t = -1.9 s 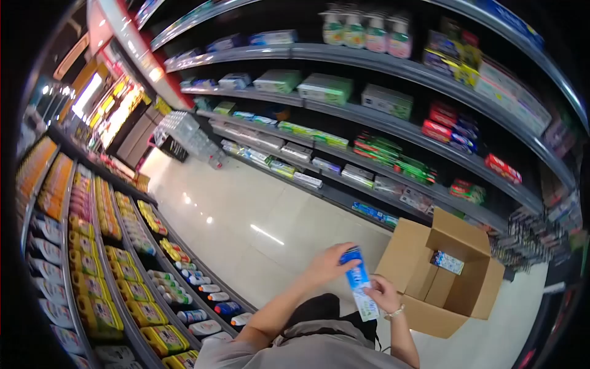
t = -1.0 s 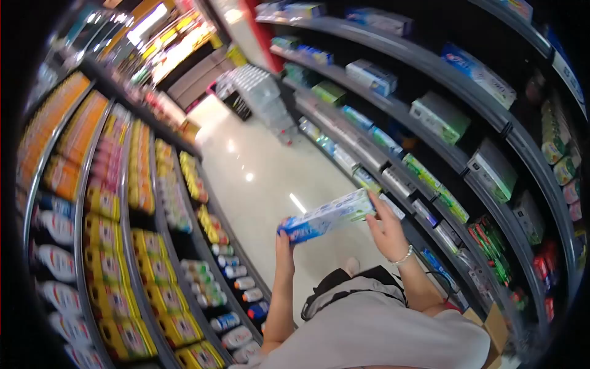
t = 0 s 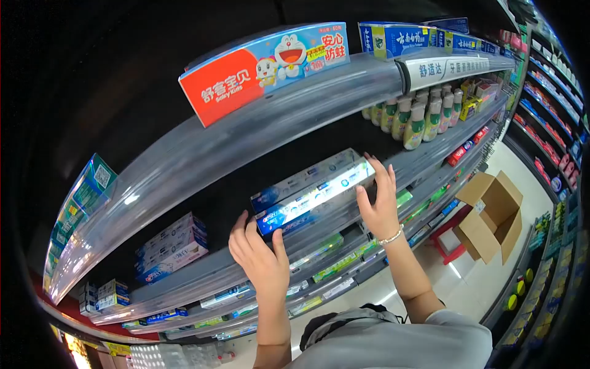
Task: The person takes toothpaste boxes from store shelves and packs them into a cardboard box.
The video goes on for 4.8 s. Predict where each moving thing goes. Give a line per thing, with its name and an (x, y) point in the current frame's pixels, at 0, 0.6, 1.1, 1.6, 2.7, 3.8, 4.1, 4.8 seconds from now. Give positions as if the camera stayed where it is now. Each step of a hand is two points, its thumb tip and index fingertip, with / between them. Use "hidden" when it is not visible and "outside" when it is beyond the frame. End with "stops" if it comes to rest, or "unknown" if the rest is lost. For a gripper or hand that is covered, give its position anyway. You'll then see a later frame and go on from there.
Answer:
blue and yellow Crest toothpaste box: (479, 210) (479, 210) (479, 210) (479, 210) (479, 210) (477, 211) (476, 217) (497, 204)
blue and yellow Crest toothpaste box: (476, 206) (476, 206) (476, 206) (476, 206) (476, 206) (477, 206) (474, 212) (499, 205)
left hand: (275, 231)/(253, 218) (282, 232)/(244, 217) (374, 278)/(368, 267) (489, 317)/(494, 305) (527, 249)/(523, 245) (523, 228)/(518, 230) (524, 229)/(519, 233) (526, 232)/(520, 233)
right hand: (361, 189)/(373, 161) (367, 190)/(383, 160) (450, 299)/(450, 293) (505, 326)/(505, 323) (546, 242)/(545, 239) (481, 216)/(473, 209) (472, 214)/(469, 211) (502, 203)/(494, 207)

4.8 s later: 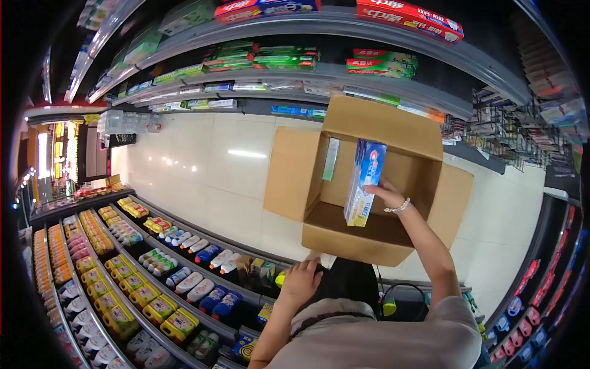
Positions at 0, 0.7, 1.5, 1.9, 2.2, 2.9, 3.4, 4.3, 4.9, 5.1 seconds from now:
blue and yellow Crest toothpaste box: (371, 183) (220, 282) (153, 239) (127, 213) (127, 186) (98, 155) (86, 128) (65, 84) (76, 72) (77, 72)
blue and yellow Crest toothpaste box: (357, 182) (206, 285) (147, 265) (132, 237) (129, 218) (94, 190) (76, 154) (83, 113) stops
left hand: (320, 274)/(317, 259) (204, 285)/(210, 277) (140, 268)/(147, 255) (129, 241)/(130, 230) (127, 220)/(126, 211) (90, 196)/(94, 188) (72, 159)/(76, 153) (78, 118)/(84, 110) (81, 114)/(85, 108) (80, 113)/(84, 107)
right hand: (366, 189)/(361, 176) (209, 290)/(215, 279) (144, 236)/(148, 241) (119, 210)/(124, 216) (118, 181)/(122, 187) (91, 155)/(95, 156) (82, 134)/(83, 127) (60, 96)/(59, 86) (69, 80)/(71, 71) (70, 80)/(72, 73)

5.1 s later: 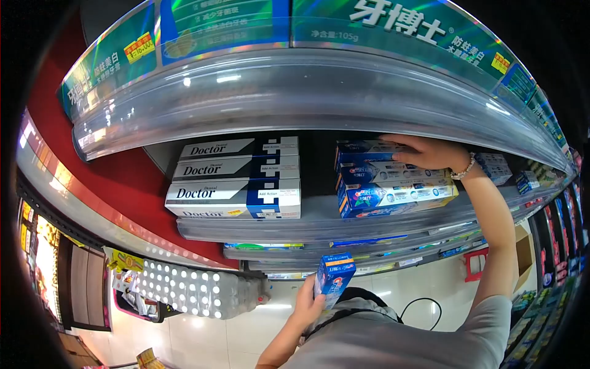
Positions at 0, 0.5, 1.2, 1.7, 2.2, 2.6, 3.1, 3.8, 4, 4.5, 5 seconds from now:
blue and yellow Crest toothpaste box: (334, 280) (345, 289) (344, 274) (407, 179) (394, 182) (412, 178) (412, 178) (412, 178) (412, 178) hidden hidden
left hand: (324, 294)/(321, 275) (337, 301)/(333, 282) (344, 299)/(358, 261) (369, 295)/(372, 268) (347, 292)/(351, 277) (353, 289)/(360, 282) (430, 299)/(431, 299) unknown
right hand: (395, 161)/(385, 139) (397, 164)/(386, 143) (397, 300)/(386, 262) (459, 202)/(452, 166) (444, 193)/(429, 162) (489, 217)/(497, 195) (488, 318)/(495, 311) (473, 355)/(476, 352) (484, 352)/(486, 349) (513, 327)/(514, 325) (524, 325)/(525, 323)

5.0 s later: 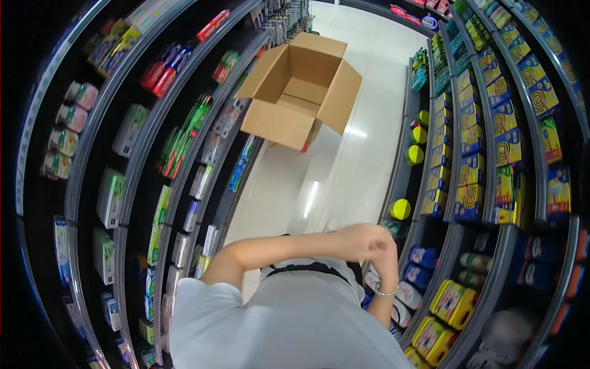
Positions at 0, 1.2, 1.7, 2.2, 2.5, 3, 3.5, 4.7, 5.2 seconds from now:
silver and green toothpaste box: hidden (275, 126) (278, 128) (301, 101) (316, 68) (333, 90) (262, 230) (153, 335) (110, 283)
left hand: (380, 260)/(383, 254) (291, 123)/(280, 129) (292, 125)/(284, 134) (307, 98)/(305, 102) (324, 70)/(322, 73) (355, 103)/(330, 98) (291, 234)/(266, 231) (171, 357)/(166, 357) (119, 303)/(114, 302)
right hand: (372, 238)/(371, 229) (364, 78)/(361, 77) (355, 81)/(352, 81) (351, 80)/(348, 78) (357, 74)/(352, 70) (360, 94)/(348, 92) (300, 223)/(278, 214) (149, 320)/(135, 309) (108, 270)/(101, 255)

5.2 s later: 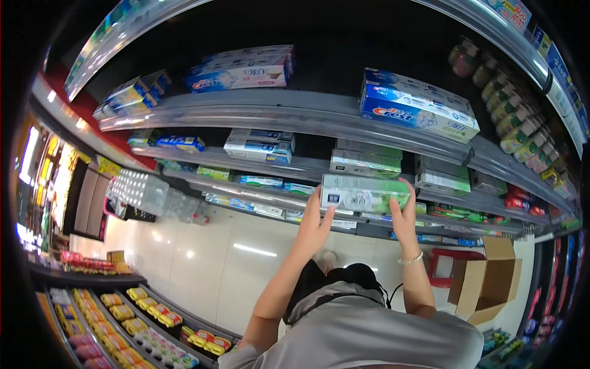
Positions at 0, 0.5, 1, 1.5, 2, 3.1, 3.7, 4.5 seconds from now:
silver and green toothpaste box: (365, 195) (373, 161) (370, 161) (383, 185) (456, 283) (482, 196) (488, 196) (488, 197)
left hand: (332, 209)/(320, 187) (342, 160)/(332, 140) (343, 153)/(340, 137) (365, 192)/(363, 164) (456, 276)/(464, 258) (479, 208)/(478, 185) (489, 205)/(489, 184) (499, 226)/(506, 214)
right hand: (391, 199)/(402, 178) (399, 163)/(409, 154) (401, 161)/(409, 153) (419, 202)/(437, 183) (466, 301)/(471, 296) (502, 203)/(507, 195) (505, 205)/(512, 197) (565, 171)/(567, 161)

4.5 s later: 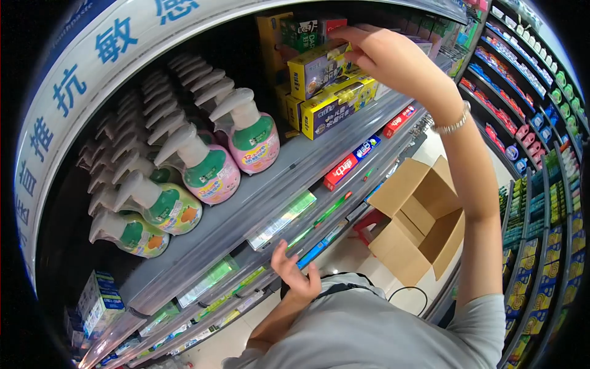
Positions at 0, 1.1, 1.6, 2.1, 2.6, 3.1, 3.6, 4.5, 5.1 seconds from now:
yellow and purple children's toothpaste box: (324, 67) (333, 256) (329, 271) (336, 266) (346, 260) (411, 255) (473, 287) (475, 244) (417, 208)
yellow and purple children's toothpaste box: (339, 105) (339, 105) (339, 105) (335, 107) (340, 113) (488, 238) (486, 301) (476, 243) (420, 205)
left hand: (309, 262)/(293, 255) (339, 277)/(317, 237) (335, 279)/(337, 258) (344, 274)/(345, 253) (354, 267)/(355, 246) (419, 258)/(417, 252) (482, 293)/(477, 293) (475, 238)/(465, 240) (469, 266)/(463, 267)
right hand: (355, 54)/(340, 37) (360, 258)/(349, 240) (364, 117)/(351, 85) (364, 100)/(352, 86) (372, 109)/(364, 93) (498, 252)/(500, 243) (496, 299)/(492, 297) (482, 241)/(480, 225) (424, 213)/(419, 199)

